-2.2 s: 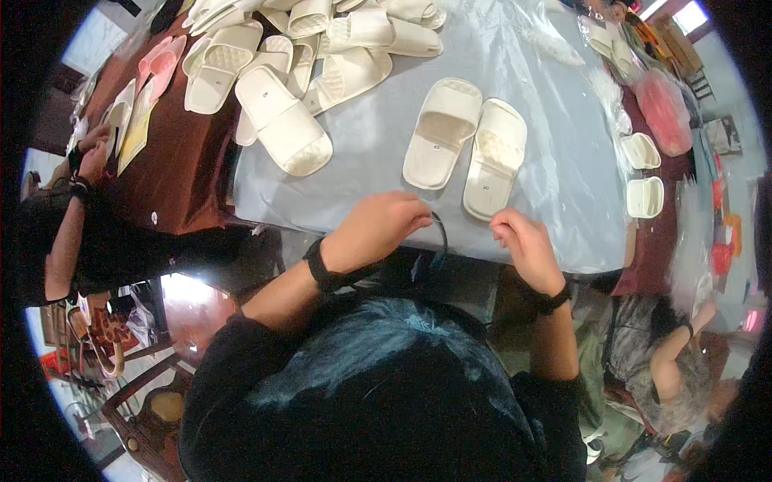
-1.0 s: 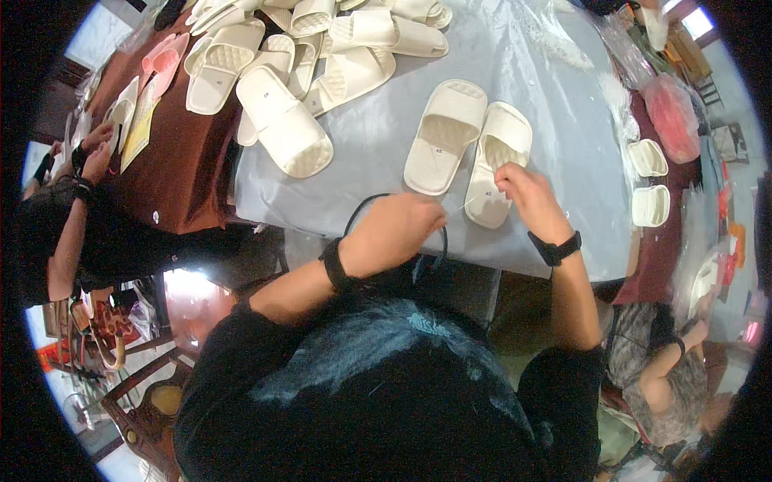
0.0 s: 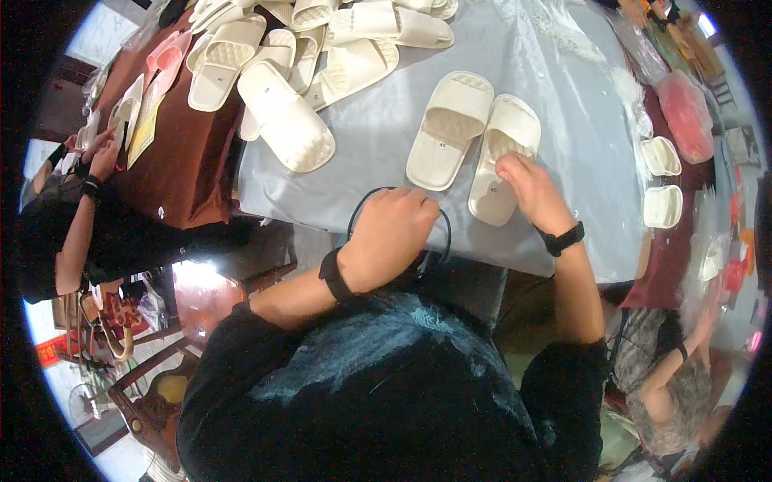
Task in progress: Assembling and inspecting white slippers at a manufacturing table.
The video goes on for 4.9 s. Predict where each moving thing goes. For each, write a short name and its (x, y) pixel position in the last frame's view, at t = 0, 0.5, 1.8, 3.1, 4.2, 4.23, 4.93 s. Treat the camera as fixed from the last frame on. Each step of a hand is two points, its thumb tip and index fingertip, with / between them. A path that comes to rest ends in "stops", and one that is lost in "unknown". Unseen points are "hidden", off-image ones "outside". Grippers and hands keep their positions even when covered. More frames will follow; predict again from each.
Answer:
thin plastic loop fastener: hidden hidden (532, 73) (535, 96) (532, 106) stops
left hand: (430, 218)/(422, 214) (443, 148)/(445, 143) (510, 66)/(511, 71) (527, 96)/(525, 95) (529, 105)/(524, 103) stops
right hand: (507, 177)/(506, 172) (528, 171)/(515, 151) (556, 79)/(554, 78) (544, 99)/(539, 95) (538, 109)/(539, 110) stops

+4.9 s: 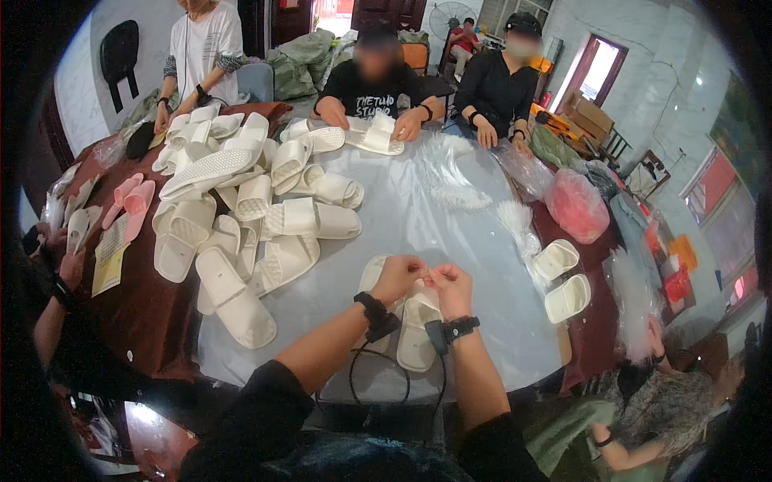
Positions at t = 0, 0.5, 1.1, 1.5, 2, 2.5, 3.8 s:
white slipper: (376, 301) (376, 301) (376, 301) (376, 301) (376, 301) (387, 292) (565, 301)
white slipper: (420, 324) (420, 324) (420, 324) (420, 324) (420, 324) (432, 291) (578, 299)
white slipper: (235, 299) (235, 299) (235, 299) (235, 299) (235, 299) (233, 299) (377, 310)
left hand: (426, 272)/(424, 272) (425, 271)/(424, 271) (426, 267)/(425, 268) (426, 270)/(426, 267) (351, 287)/(361, 268) (245, 330)/(239, 309) (380, 306)/(385, 285)
right hand: (432, 272)/(433, 272) (432, 272)/(433, 272) (434, 268)/(433, 268) (434, 266)/(432, 267) (418, 339)/(416, 322) (421, 295)/(429, 270) (580, 295)/(586, 286)

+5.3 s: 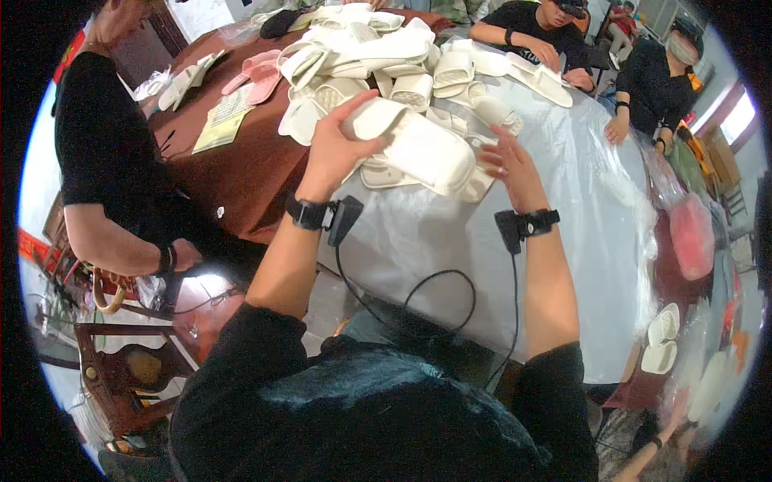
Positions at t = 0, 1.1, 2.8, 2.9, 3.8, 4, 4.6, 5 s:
white slipper: (413, 145) (615, 342) (556, 271) stops
white slipper: hidden (553, 274) (521, 246) stops
thin plastic loop fastener: hidden hidden hidden hidden (660, 299) (674, 313) (611, 401) (588, 346)
left hand: (380, 144)/(374, 96) (545, 254)/(573, 234) (506, 191)/(517, 183) (517, 196)/(528, 189) (577, 303)/(584, 303) (579, 309)/(585, 309) (584, 367)/(585, 363) (498, 332)/(501, 324)
right hand: (495, 142)/(490, 130) (669, 343)/(667, 334) (655, 274)/(652, 275) (654, 275)/(651, 277) (661, 300)/(661, 299) (678, 311)/(678, 311) (635, 411)/(632, 407) (601, 342)/(600, 345)

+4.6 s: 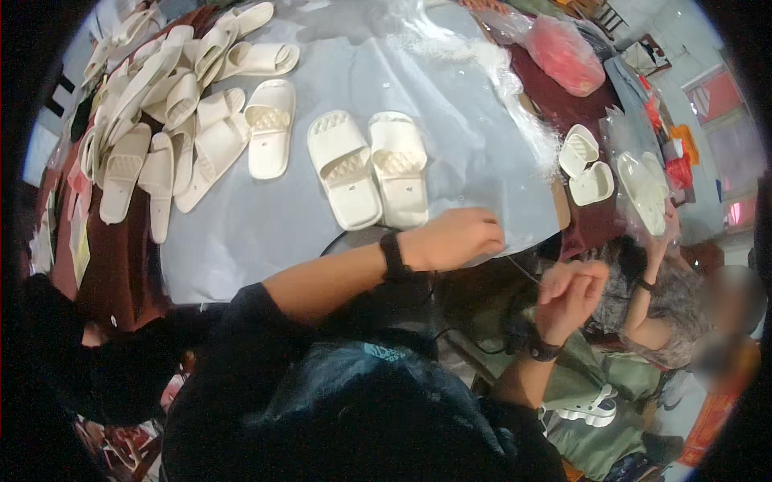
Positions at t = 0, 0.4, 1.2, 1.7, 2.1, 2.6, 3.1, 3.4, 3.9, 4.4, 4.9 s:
thin plastic loop fastener: (549, 275) (486, 224) (411, 168) hidden hidden hidden hidden hidden (326, 125) (352, 116) (391, 113)
left hand: (495, 249)/(495, 243) (364, 269)/(361, 259) (360, 220)/(349, 224) (352, 212)/(347, 215) (352, 208)/(342, 214) (349, 187)/(362, 167) (312, 125)/(303, 121) (325, 122)/(307, 125) (322, 125)/(317, 129) (352, 110)/(350, 111) (392, 109)/(389, 111)
right hand: (588, 274)/(582, 270) (500, 213)/(501, 216) (417, 172)/(418, 162) (428, 220)/(425, 198) (412, 224)/(408, 217) (419, 177)/(418, 173) (421, 175)/(412, 161) (436, 141)/(430, 134) (435, 118)/(437, 117) (413, 182)/(409, 174) (407, 179)/(405, 169)

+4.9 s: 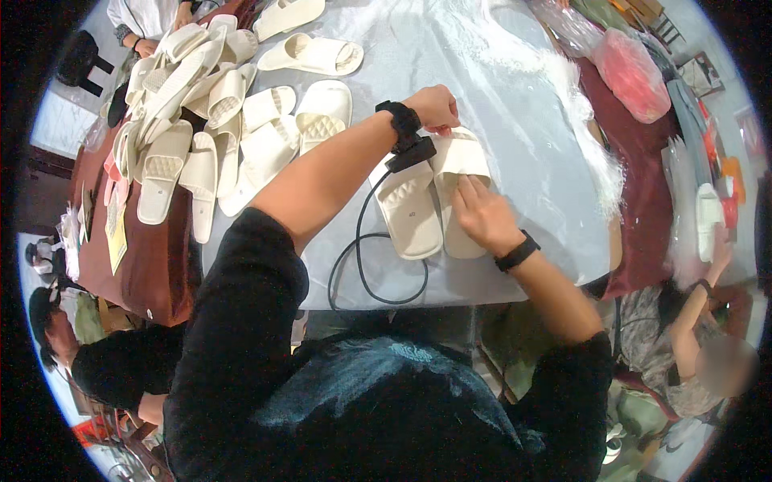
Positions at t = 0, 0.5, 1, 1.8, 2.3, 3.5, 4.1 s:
left hand: (455, 123)/(451, 124) (454, 128)/(454, 125) (442, 110)/(440, 110) (440, 126)/(438, 124) (442, 128)/(439, 125) (449, 135)/(447, 133) (453, 136)/(456, 133)
right hand: (466, 205)/(464, 195) (465, 206)/(465, 194) (452, 124)/(449, 124) (459, 123)/(451, 123) (458, 125)/(451, 125) (461, 135)/(461, 136) (462, 139)/(461, 142)

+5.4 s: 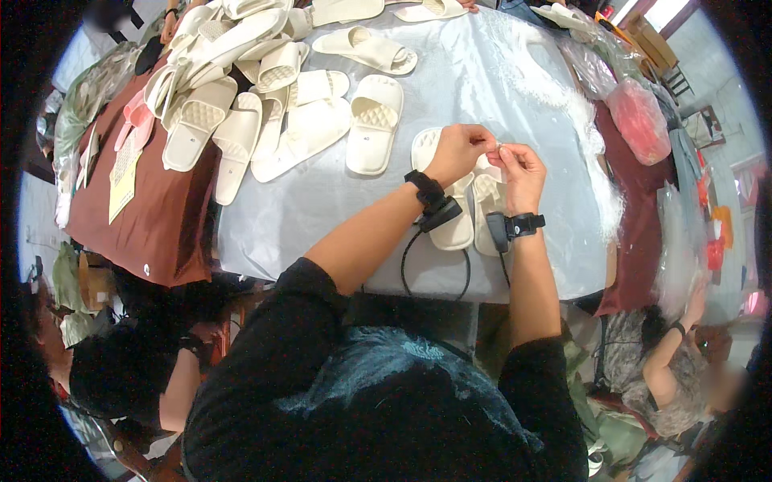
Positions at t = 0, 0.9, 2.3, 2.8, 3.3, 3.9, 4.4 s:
right hand: (504, 148)/(501, 146) (504, 148)/(506, 145) (506, 148)/(503, 141) (512, 147)/(507, 145) (519, 149)/(514, 144) (533, 142)/(530, 136) (519, 141)/(527, 134)

